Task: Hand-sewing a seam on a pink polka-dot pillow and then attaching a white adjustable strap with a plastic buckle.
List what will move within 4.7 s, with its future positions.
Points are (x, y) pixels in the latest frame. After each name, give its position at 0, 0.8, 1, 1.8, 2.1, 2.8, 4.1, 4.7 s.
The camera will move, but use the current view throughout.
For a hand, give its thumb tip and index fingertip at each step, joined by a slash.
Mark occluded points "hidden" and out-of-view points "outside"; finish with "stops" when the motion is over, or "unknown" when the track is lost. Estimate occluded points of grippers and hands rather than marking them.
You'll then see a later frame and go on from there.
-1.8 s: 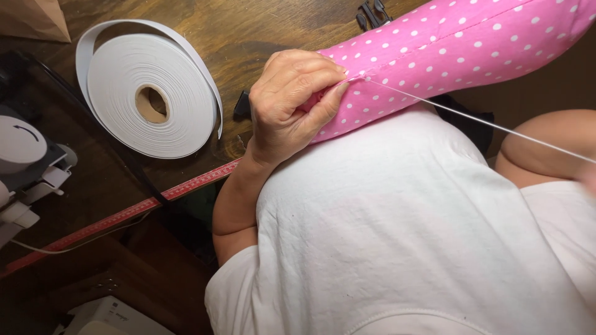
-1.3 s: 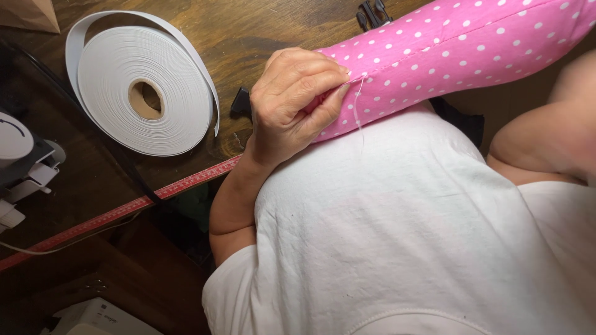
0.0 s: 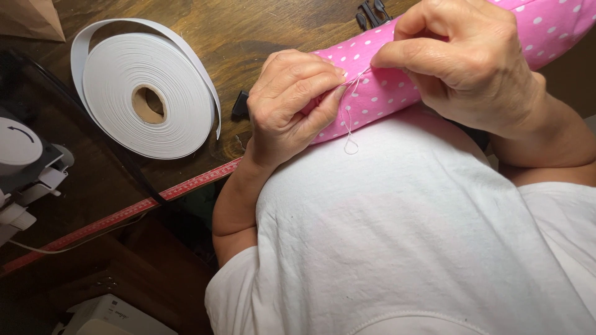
pink polka-dot pillow with white strap: (400, 84) (401, 82) (401, 83) (406, 76) (405, 79) (403, 82) (400, 80) (410, 51)
sewing needle with white thread: (365, 72) (364, 70) (363, 71) (361, 71) (360, 76) (365, 72) (357, 72) (353, 73)
left hand: (345, 82)/(343, 82) (345, 81)/(342, 81) (344, 81)/(341, 81) (342, 77)/(338, 80) (342, 79)/(337, 82) (369, 88)/(354, 65) (353, 74)/(356, 70) (349, 75)/(356, 67)
right hand: (409, 35)/(379, 56) (409, 33)/(378, 56) (407, 38)/(376, 58) (369, 55)/(361, 63) (364, 66)/(360, 71) (370, 56)/(365, 62) (367, 57)/(360, 66) (365, 83)/(352, 82)

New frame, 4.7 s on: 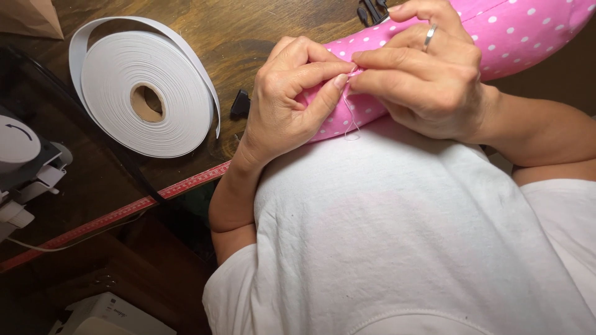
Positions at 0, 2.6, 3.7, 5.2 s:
pink polka-dot pillow with white strap: (410, 51) outside outside outside
sewing needle with white thread: (352, 73) outside hidden outside
left hand: (349, 75)/(355, 67) outside (438, 2)/outside outside
right hand: (364, 83)/(352, 82) outside outside outside

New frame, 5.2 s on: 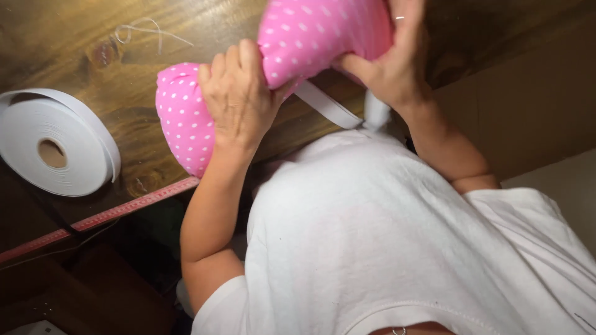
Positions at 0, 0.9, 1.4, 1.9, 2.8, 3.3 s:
pink polka-dot pillow with white strap: (279, 56) (353, 40) (367, 27) (362, 48) (358, 59) (331, 68)
left hand: (309, 70)/(252, 61) outside unknown
right hand: (338, 58)/outside outside (286, 49)/(275, 41) (307, 99)/(309, 5) (273, 86)/(265, 56) (260, 105)/(265, 80)

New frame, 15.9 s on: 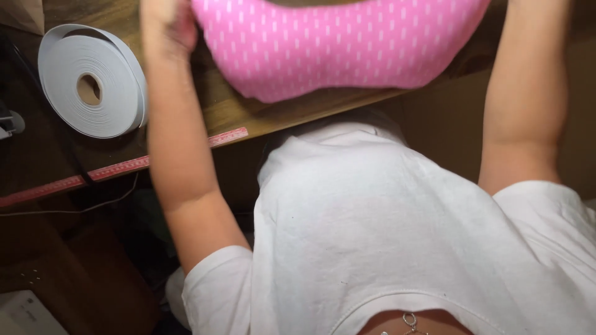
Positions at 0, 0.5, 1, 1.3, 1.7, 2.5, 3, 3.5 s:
pink polka-dot pillow with white strap: (335, 47) (346, 43) (330, 49) (328, 60) (326, 54) (303, 43) (300, 57) (344, 56)
left hand: outside (317, 75)/(278, 21) (346, 88)/outside (334, 96)/(316, 23) (354, 73)/(320, 6) outside (389, 8)/outside (191, 47)/(221, 41)

